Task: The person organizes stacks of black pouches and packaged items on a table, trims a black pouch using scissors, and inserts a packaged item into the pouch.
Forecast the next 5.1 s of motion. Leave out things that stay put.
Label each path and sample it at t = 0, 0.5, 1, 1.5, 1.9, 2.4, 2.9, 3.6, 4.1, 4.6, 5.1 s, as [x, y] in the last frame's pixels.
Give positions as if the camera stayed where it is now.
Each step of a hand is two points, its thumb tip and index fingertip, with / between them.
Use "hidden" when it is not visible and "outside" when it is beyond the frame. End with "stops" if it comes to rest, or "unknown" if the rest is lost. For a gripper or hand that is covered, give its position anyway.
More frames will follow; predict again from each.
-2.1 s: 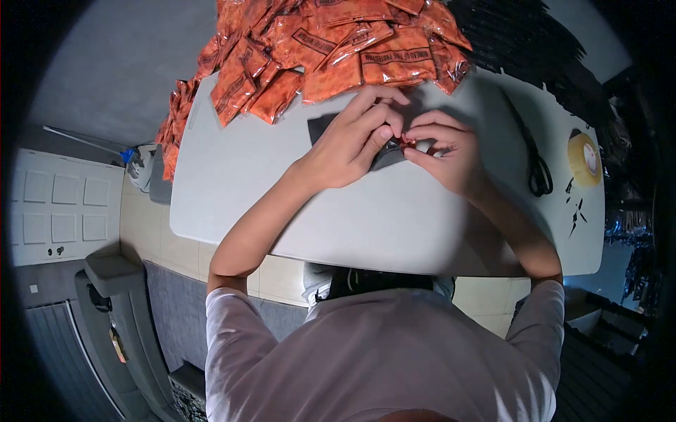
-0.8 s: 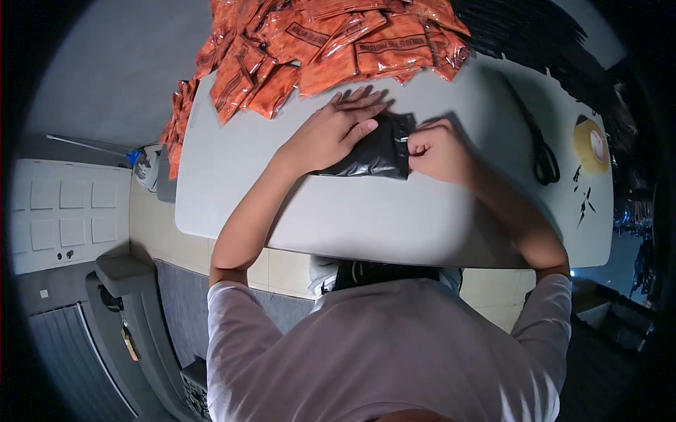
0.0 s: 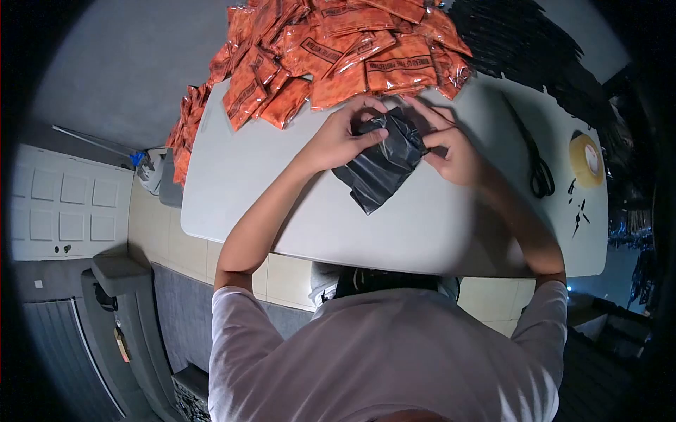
black plastic pouch: [379, 160] [400, 152] [397, 159] [399, 171] [408, 163] [414, 161] [377, 184] [372, 181] [373, 176] [371, 179] [378, 174]
orange packaged item: hidden hidden [400, 117] [417, 133] [420, 118] hidden hidden hidden hidden hidden hidden
left hand: [385, 136]/[385, 110] [379, 119]/[377, 109] [361, 132]/[354, 122] [375, 142]/[358, 125] [386, 132]/[368, 114] [393, 122]/[374, 116] [345, 175]/[314, 185] [346, 160]/[337, 168] [355, 166]/[355, 136] [338, 194]/[352, 141] [354, 190]/[365, 149]
right hand: [430, 151]/[428, 151] [425, 128]/[428, 124] [436, 141]/[451, 127] [440, 165]/[453, 149] [446, 156]/[465, 139] [455, 121]/[459, 102] [378, 191]/[397, 139] [361, 200]/[378, 146] [367, 200]/[387, 144] [373, 217]/[384, 149] [368, 203]/[388, 141]

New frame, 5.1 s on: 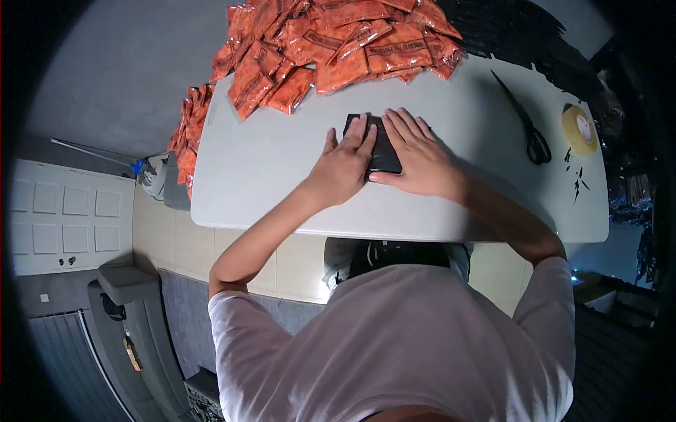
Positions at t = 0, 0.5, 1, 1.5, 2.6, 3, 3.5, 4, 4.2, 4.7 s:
black plastic pouch: [384, 148] [381, 154] [381, 141] [399, 93] [398, 149] [394, 144] [393, 145] [398, 146] stops
left hand: [363, 165]/[371, 125] [338, 159]/[323, 154] [336, 141]/[328, 139] [346, 78]/[328, 76] [357, 151]/[357, 133] [442, 141]/[427, 101] [436, 139]/[418, 102] [429, 137]/[416, 102] stops
right hand: [378, 176]/[391, 117] [369, 134]/[376, 99] [384, 91]/[391, 96] [444, 57]/[452, 67] [394, 149]/[396, 119] [396, 158]/[398, 115] [394, 159]/[401, 112] [391, 165]/[401, 110] [392, 169]/[400, 109] [392, 174]/[402, 107]

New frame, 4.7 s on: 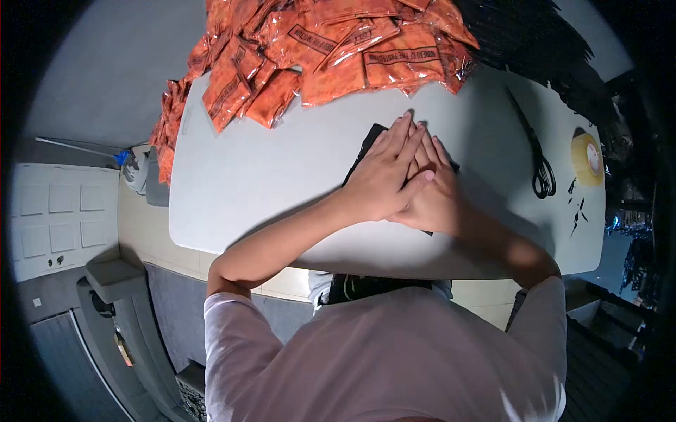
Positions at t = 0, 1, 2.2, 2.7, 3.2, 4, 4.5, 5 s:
black plastic pouch: [395, 174] [403, 179] [405, 146] [395, 147] [427, 138] [390, 151] [390, 146] [387, 144]
left hand: [429, 175]/[418, 126] [422, 196]/[416, 132] [369, 132]/[338, 113] [369, 127]/[336, 106] [390, 128]/[359, 104] [338, 153]/[333, 156] [449, 167]/[433, 114] unknown
right hand: [385, 206]/[403, 133] [390, 206]/[403, 139] [447, 119]/[447, 95] [459, 118]/[459, 104] [470, 109]/[476, 104] [381, 165]/[408, 119] [390, 161]/[405, 115] [394, 156]/[412, 109]

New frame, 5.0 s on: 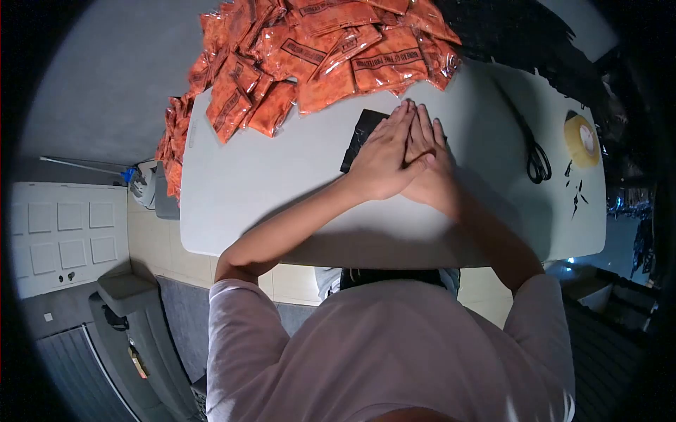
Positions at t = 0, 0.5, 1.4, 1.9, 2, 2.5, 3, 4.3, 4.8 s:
black plastic pouch: [380, 143] [395, 148] [385, 154] [388, 126] [391, 118] [386, 131] [395, 131] [388, 163] [382, 166]
right hand: [388, 154]/[401, 109] [389, 158]/[403, 110] [377, 116]/[380, 118] [435, 105]/[432, 101] [434, 110]/[439, 101] [443, 109]/[445, 98] [455, 112]/[452, 80] [412, 173]/[404, 141] [419, 167]/[412, 131]

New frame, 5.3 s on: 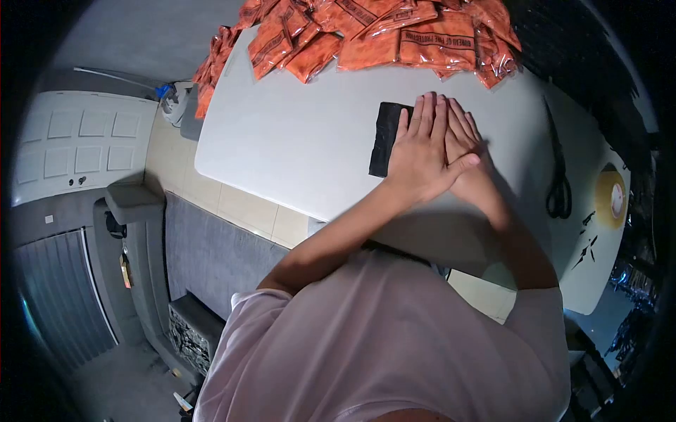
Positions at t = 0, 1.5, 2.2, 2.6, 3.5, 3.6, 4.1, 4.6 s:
black plastic pouch: [401, 141] [411, 126] [428, 86] [418, 166] [419, 162] stops
left hand: [476, 161]/[437, 101] [369, 120]/[357, 104] [392, 93]/[387, 81] [368, 195]/[376, 192] [380, 183]/[385, 173] [381, 182]/[386, 172] [378, 183]/[385, 173] [442, 188]/[433, 141]

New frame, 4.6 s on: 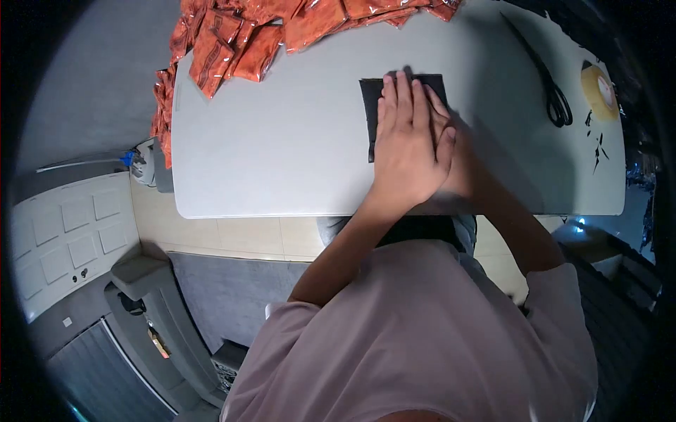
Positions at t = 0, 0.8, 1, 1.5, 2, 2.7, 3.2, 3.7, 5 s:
black plastic pouch: [404, 116] [399, 112] [397, 119] [386, 121] [407, 116] stops
piece of clear tape: hidden hidden hidden [582, 220] [582, 220] [560, 222] [558, 219] [457, 155] [399, 127]
left hand: [446, 131]/[417, 85] [435, 140]/[388, 83] [407, 157]/[388, 89] [385, 150]/[396, 103] [392, 146]/[407, 109] [388, 144]/[403, 109] [385, 143]/[406, 109] [378, 141]/[397, 109] [379, 143]/[395, 128]
right hand: [403, 145]/[389, 99] [396, 131]/[398, 81] [391, 140]/[400, 83] [393, 137]/[409, 82] [518, 231]/[514, 216] [546, 221]/[537, 219] [549, 221]/[544, 220] [478, 161]/[474, 170] [424, 125]/[422, 142]

